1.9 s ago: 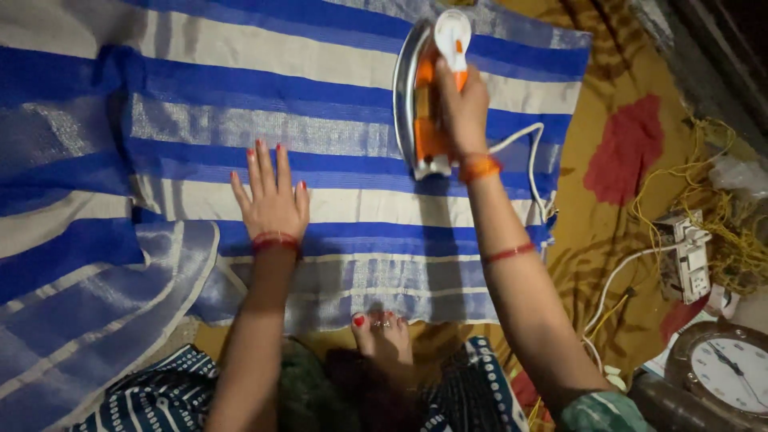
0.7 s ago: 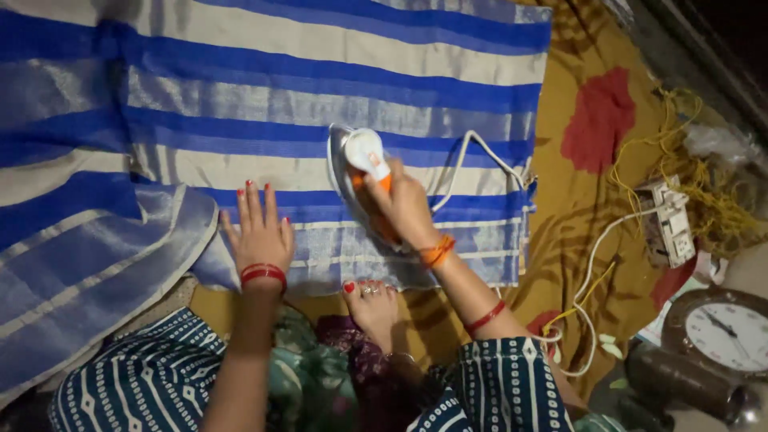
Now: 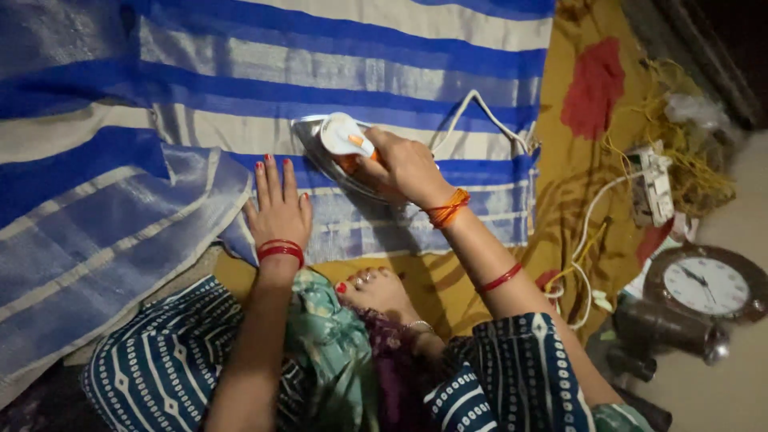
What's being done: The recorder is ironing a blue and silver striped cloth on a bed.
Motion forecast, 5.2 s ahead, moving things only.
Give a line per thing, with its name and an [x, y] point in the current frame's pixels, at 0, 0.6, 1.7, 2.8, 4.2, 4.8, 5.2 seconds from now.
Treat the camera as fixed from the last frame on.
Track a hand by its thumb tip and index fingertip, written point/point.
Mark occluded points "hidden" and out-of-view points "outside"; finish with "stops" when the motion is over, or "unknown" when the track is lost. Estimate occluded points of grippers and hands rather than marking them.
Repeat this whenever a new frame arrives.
orange and white electric iron: [348, 154] [375, 225] [566, 156] [696, 114] [680, 129] stops
blue and silver striped cloth: [270, 114] [276, 126] [348, 117] [333, 111] stops
left hand: [303, 197]/[284, 159] [290, 208]/[265, 172] [298, 201]/[275, 168] [332, 195]/[318, 161] [354, 238]/[345, 188] [376, 171]/[366, 139] [377, 80]/[344, 31]
right hand: [362, 159]/[366, 134] [365, 224]/[384, 200] [570, 176]/[588, 168] [682, 130]/[709, 130] [376, 239]/[376, 223] [422, 143]/[425, 128] [459, 21]/[461, 8]

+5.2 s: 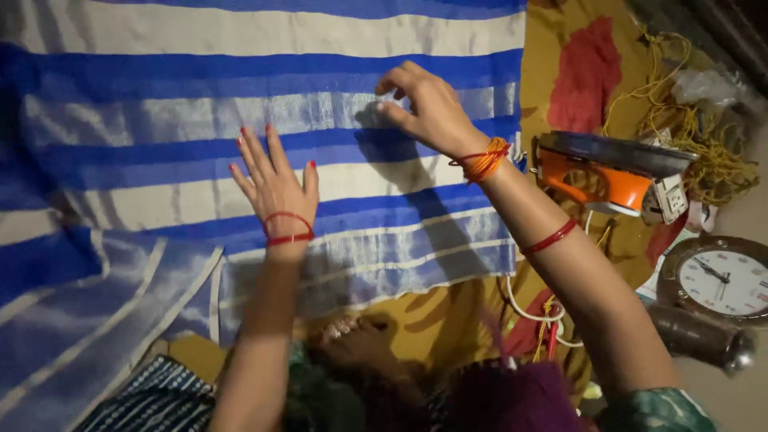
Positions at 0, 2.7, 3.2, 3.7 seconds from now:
blue and silver striped cloth: [264, 162] [258, 129] [281, 154] [281, 172]
left hand: [312, 164]/[264, 125] [370, 129]/[352, 119] [499, 165]/[496, 128] [365, 41]/outside

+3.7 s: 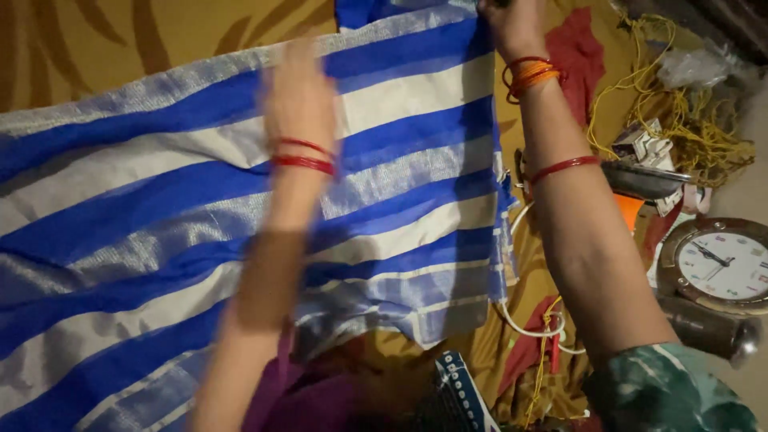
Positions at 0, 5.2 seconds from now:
blue and silver striped cloth: [258, 210] [285, 240]
left hand: [325, 81]/[307, 41] [171, 180]/[111, 126]
right hand: [486, 2]/outside [408, 100]/[416, 75]

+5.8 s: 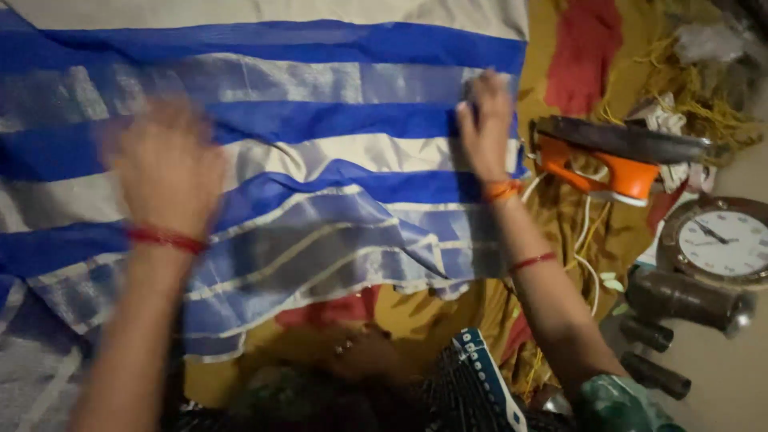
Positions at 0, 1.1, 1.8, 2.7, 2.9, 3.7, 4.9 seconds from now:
blue and silver striped cloth: [270, 162] [307, 136] [235, 164] [248, 157] [243, 157] [264, 158] [264, 158]
left hand: [227, 162]/[200, 125] [256, 285]/[249, 272] [201, 306]/[200, 298] [136, 322]/[141, 315] [141, 318]/[143, 311] [246, 291]/[238, 271] [230, 158]/[194, 114]
right hand: [461, 107]/[476, 82] [424, 264]/[424, 252] [462, 260]/[455, 250] [500, 264]/[496, 258] [496, 261]/[491, 253] [437, 240]/[437, 219] [442, 125]/[465, 84]

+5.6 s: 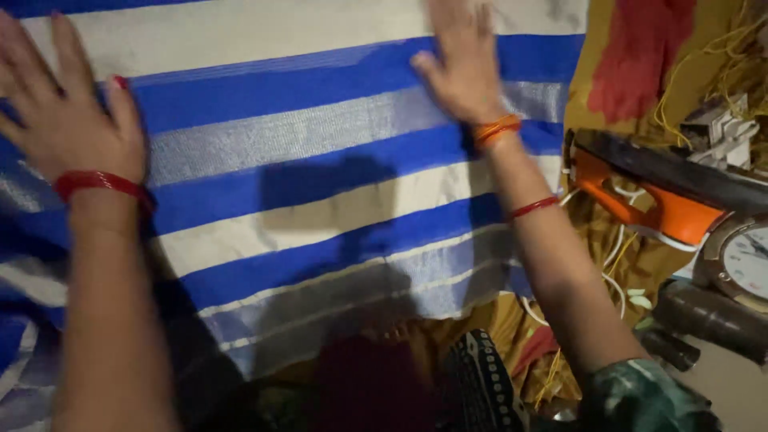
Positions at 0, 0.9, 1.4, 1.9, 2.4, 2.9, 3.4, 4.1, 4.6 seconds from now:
blue and silver striped cloth: [300, 174] [298, 173] [296, 173] [296, 193] [296, 193] [296, 193] [294, 200] [290, 194] [298, 191]

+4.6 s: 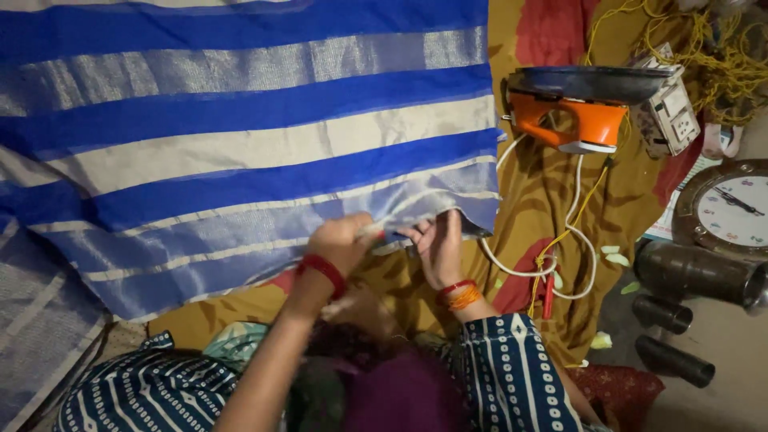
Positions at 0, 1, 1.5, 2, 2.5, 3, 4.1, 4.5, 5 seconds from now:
orange and white electric iron: [580, 108] [580, 108] [596, 109] [286, 204] [199, 147] [50, 94] [211, 252] [222, 250] [211, 245]
blue and silver striped cloth: [252, 144] [205, 167] stops
left hand: [378, 229]/[370, 228] [216, 247]/[172, 223] [221, 251]/[174, 226] [206, 240]/[155, 219] [189, 217]/[138, 201] [189, 222]/[140, 207] [187, 259]/[111, 237] [206, 276]/[110, 236] [208, 276]/[110, 236]
right hand: [452, 209]/[428, 209] [524, 177]/[559, 175] [623, 99]/[626, 105] [289, 202]/[285, 197] [195, 192]/[190, 160] [11, 100]/[37, 74] [192, 273]/[195, 235] [200, 272]/[217, 237] [186, 268]/[197, 231]

